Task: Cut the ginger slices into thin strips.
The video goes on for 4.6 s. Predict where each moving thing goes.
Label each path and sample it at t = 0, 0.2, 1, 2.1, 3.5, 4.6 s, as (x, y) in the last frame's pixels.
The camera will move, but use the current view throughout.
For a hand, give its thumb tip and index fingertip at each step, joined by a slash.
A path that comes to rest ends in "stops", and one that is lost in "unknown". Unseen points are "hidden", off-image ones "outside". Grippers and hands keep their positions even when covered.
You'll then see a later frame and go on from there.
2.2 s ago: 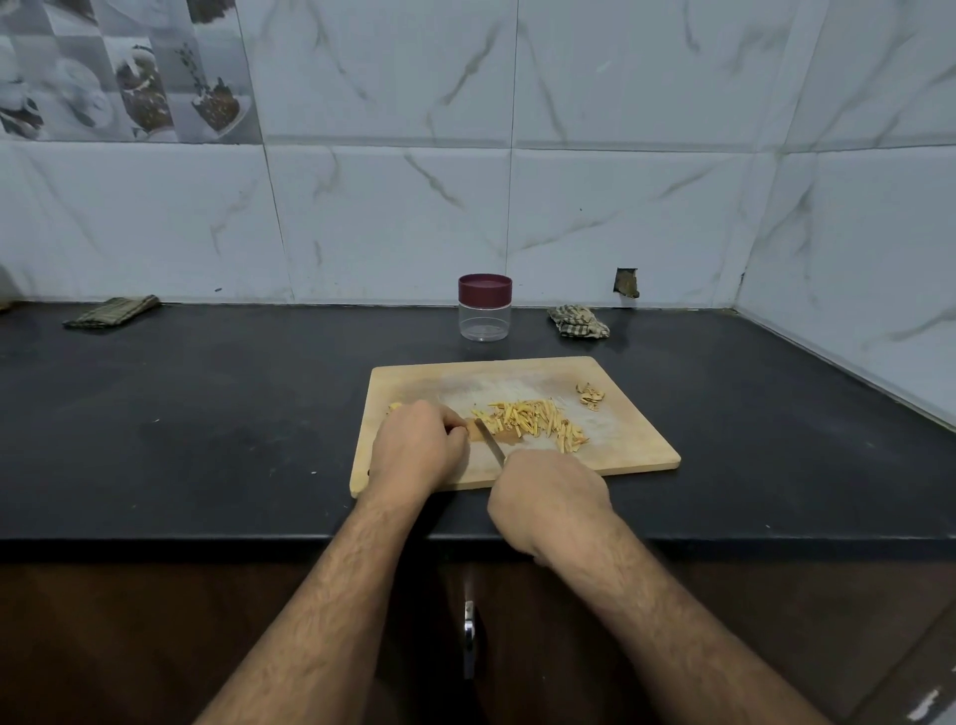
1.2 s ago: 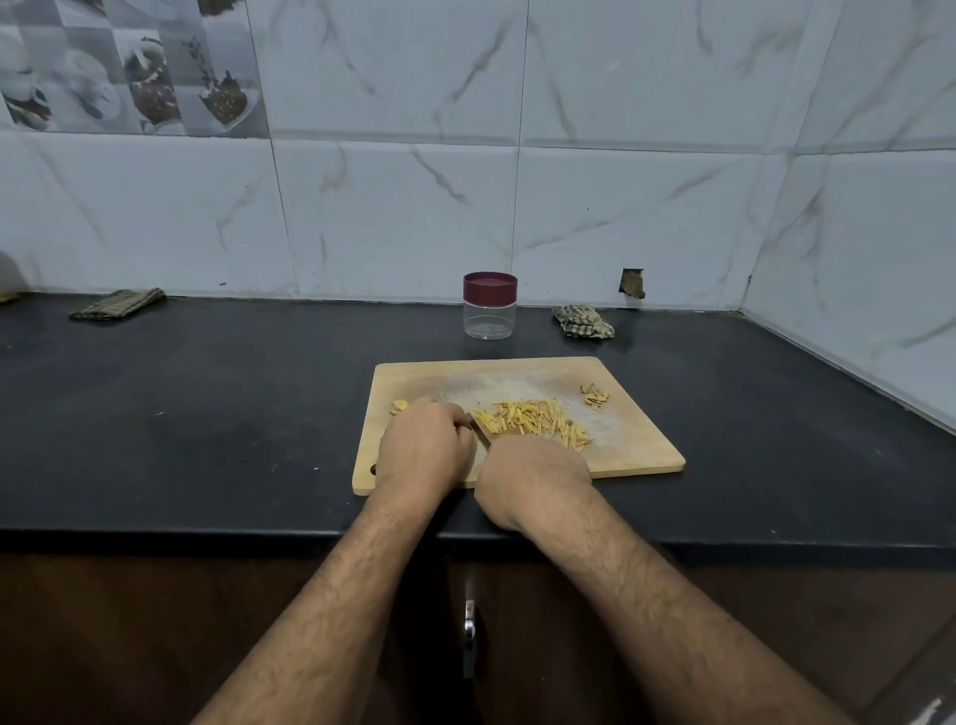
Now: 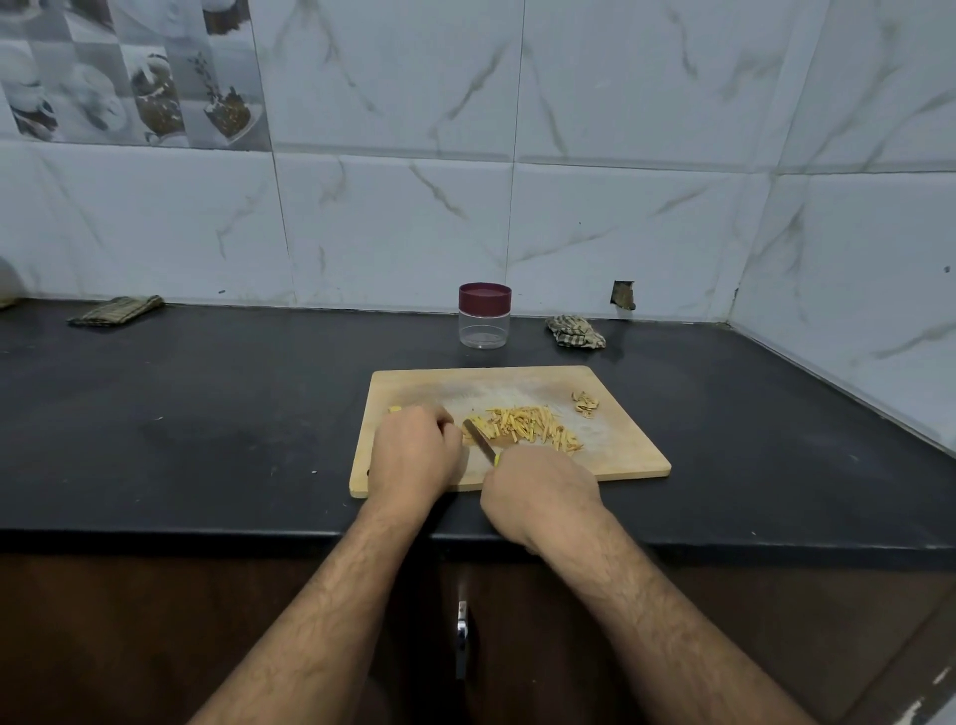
yellow-handled knife: (487, 448) (488, 450) (511, 445) (494, 437) (512, 446) (490, 451)
left hand: (441, 418)/(448, 419) (425, 407)/(434, 398) (405, 379)/(416, 382) (370, 380)/(379, 371) (456, 412)/(459, 417) (461, 434)/(463, 403)
right hand: (500, 473)/(502, 481) (504, 472)/(504, 480) (529, 465)/(530, 480) (500, 453)/(504, 478) (522, 460)/(522, 456) (504, 470)/(502, 462)

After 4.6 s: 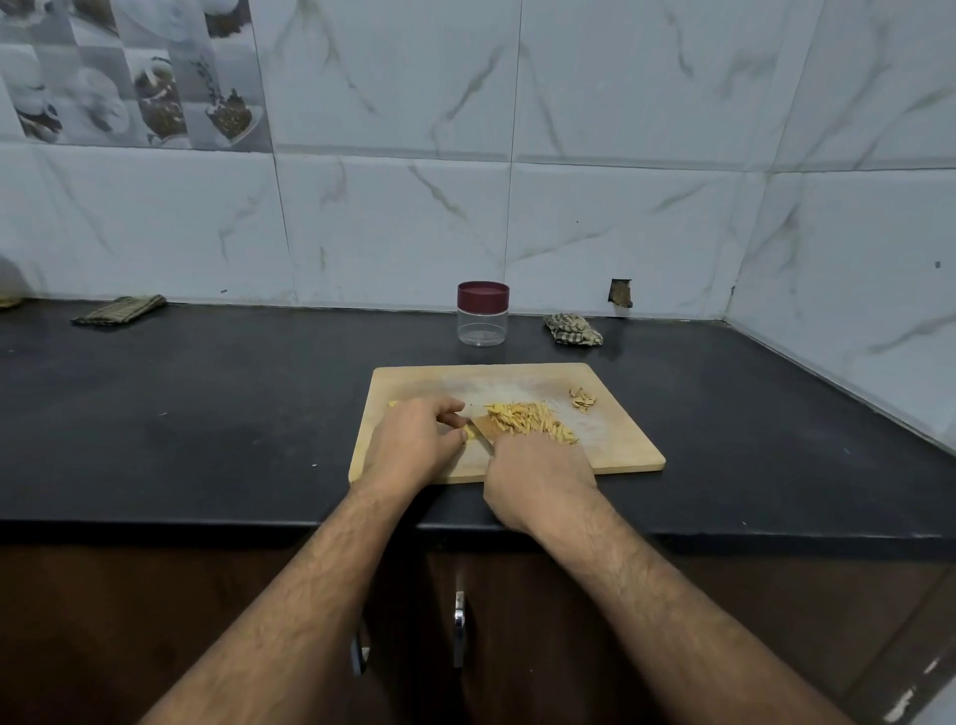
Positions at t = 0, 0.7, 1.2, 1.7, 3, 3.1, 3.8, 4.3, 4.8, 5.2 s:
right hand: (501, 462)/(498, 455) (496, 459)/(497, 452) (505, 484)/(498, 460) (501, 467)/(497, 456) (497, 463)/(494, 445) (494, 464)/(492, 444) (507, 476)/(502, 457) (492, 456)/(492, 445) stops

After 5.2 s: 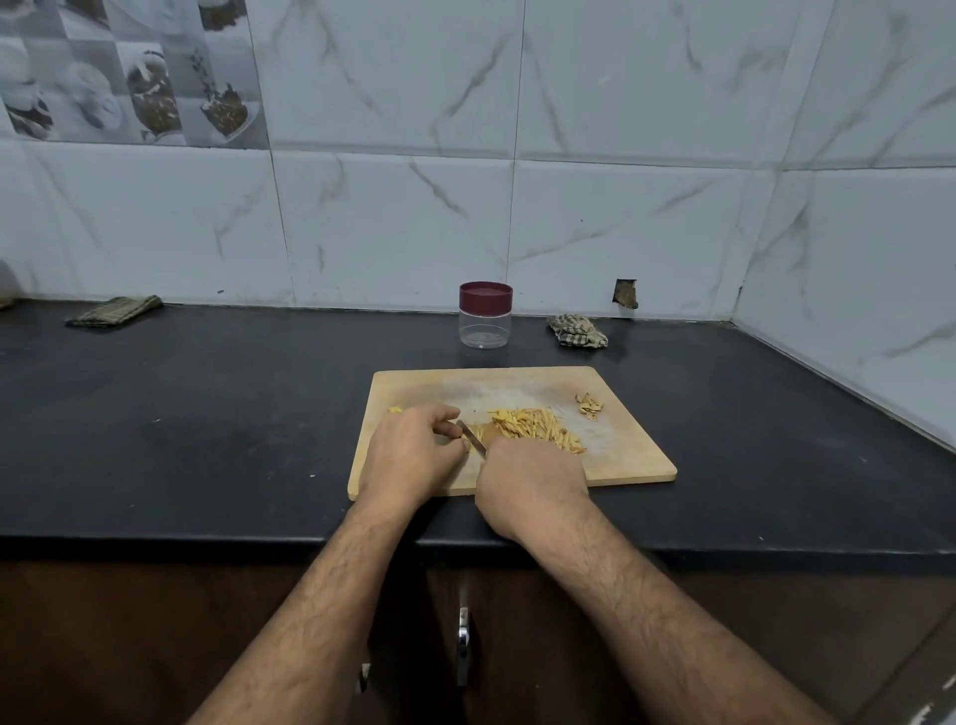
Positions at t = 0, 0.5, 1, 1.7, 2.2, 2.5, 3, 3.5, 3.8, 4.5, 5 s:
yellow-handled knife: (480, 445) (493, 470) (489, 456) (477, 450) (492, 476) (493, 455) (480, 457) (479, 456) (478, 455) (489, 477) (499, 477)
right hand: (492, 465)/(497, 454) (510, 497)/(505, 487) (508, 489)/(503, 467) (497, 484)/(494, 460) (518, 515)/(508, 497) (508, 493)/(505, 474) (494, 495)/(492, 479) (494, 495)/(494, 473) (496, 496)/(493, 470) (511, 526)/(503, 510) (512, 511)/(512, 506)

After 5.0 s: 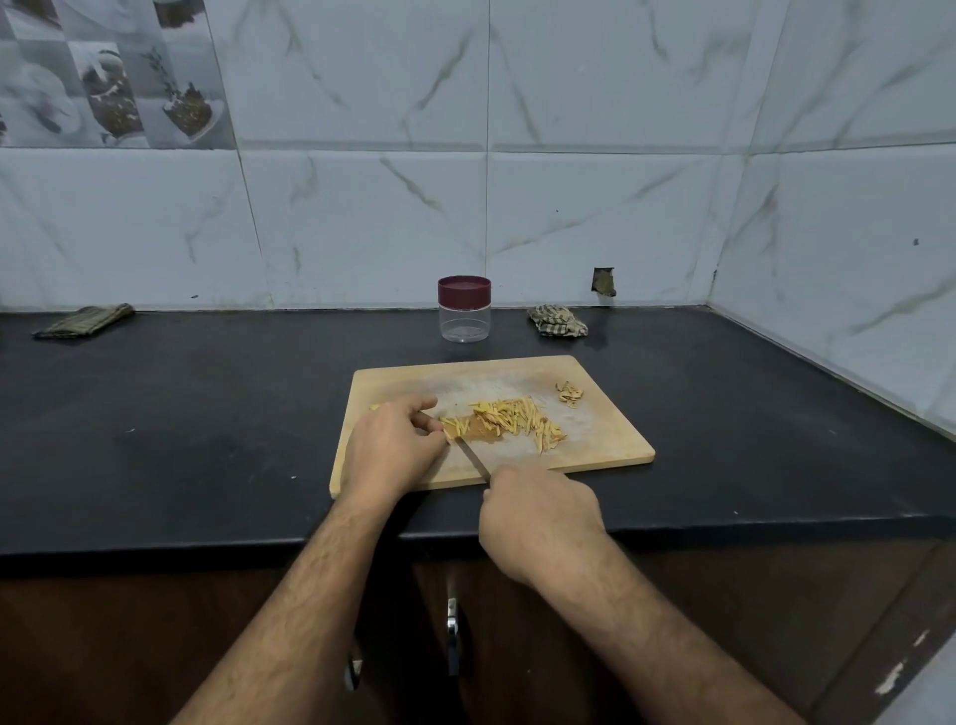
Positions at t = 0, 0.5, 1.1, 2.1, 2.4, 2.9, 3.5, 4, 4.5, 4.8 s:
yellow-handled knife: (481, 468) (463, 454) (493, 437) (490, 417) (491, 419) (493, 418) (490, 448) (482, 438) (475, 439) (472, 438)
ginger slice: hidden hidden hidden (389, 417) (387, 415) (418, 423) (455, 432) stops
left hand: (437, 430)/(437, 395) (418, 410)/(421, 388) (393, 399)/(396, 380) (397, 415)/(380, 422) (400, 418)/(380, 411) (462, 422)/(458, 422) (446, 430)/(449, 420) (456, 430)/(450, 409) (457, 434)/(454, 421) (456, 435)/(458, 431)
right hand: (495, 500)/(495, 495) (478, 477)/(479, 469) (513, 463)/(507, 467) (498, 426)/(498, 442) (498, 425)/(496, 443) (495, 428)/(497, 438) (507, 468)/(515, 486) (494, 453)/(498, 467) (485, 459)/(490, 462) (483, 454)/(488, 462)

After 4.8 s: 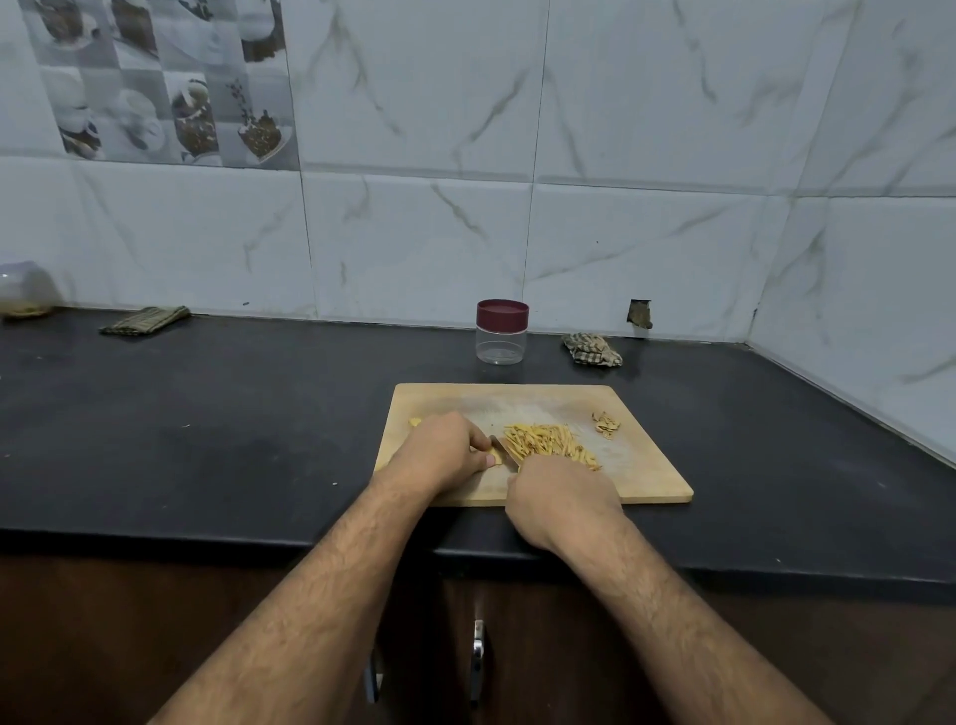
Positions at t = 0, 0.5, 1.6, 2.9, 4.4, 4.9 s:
yellow-handled knife: (509, 460) (516, 478) (504, 461) (501, 459) (509, 475) (526, 471)
right hand: (519, 477)/(523, 485) (537, 520)/(530, 506) (521, 496)/(518, 489) (521, 496)/(516, 486) (533, 519)/(525, 500) (541, 508)/(537, 495)

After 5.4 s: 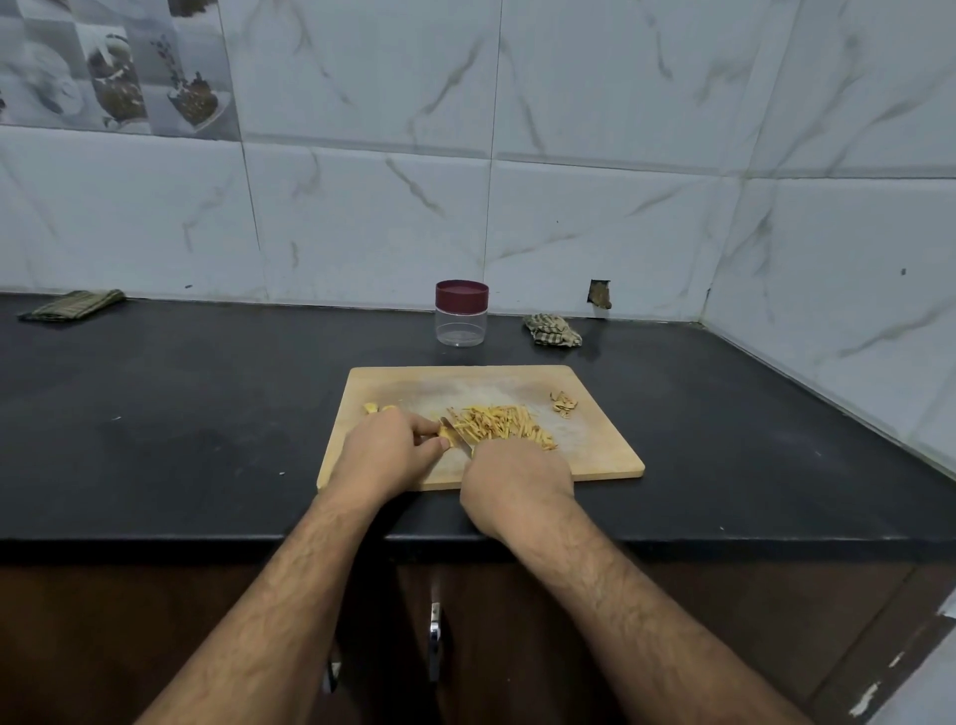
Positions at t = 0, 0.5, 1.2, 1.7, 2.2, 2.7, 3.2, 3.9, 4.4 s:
yellow-handled knife: (465, 445) (466, 445) (471, 443) (467, 448) (466, 451) (484, 445) (459, 447) (472, 453) (458, 451)
left hand: (443, 433)/(441, 420) (442, 436)/(437, 457) (442, 433)/(431, 454) (442, 432)/(443, 441) (442, 432)/(438, 450) (442, 433)/(438, 441) stops
right hand: (479, 472)/(480, 471) (473, 466)/(480, 468) (483, 459)/(486, 465) (479, 460)/(483, 466) (480, 470)/(484, 468) (498, 466)/(501, 468) (475, 482)/(475, 470) (492, 502)/(489, 487) (473, 479)/(473, 469)

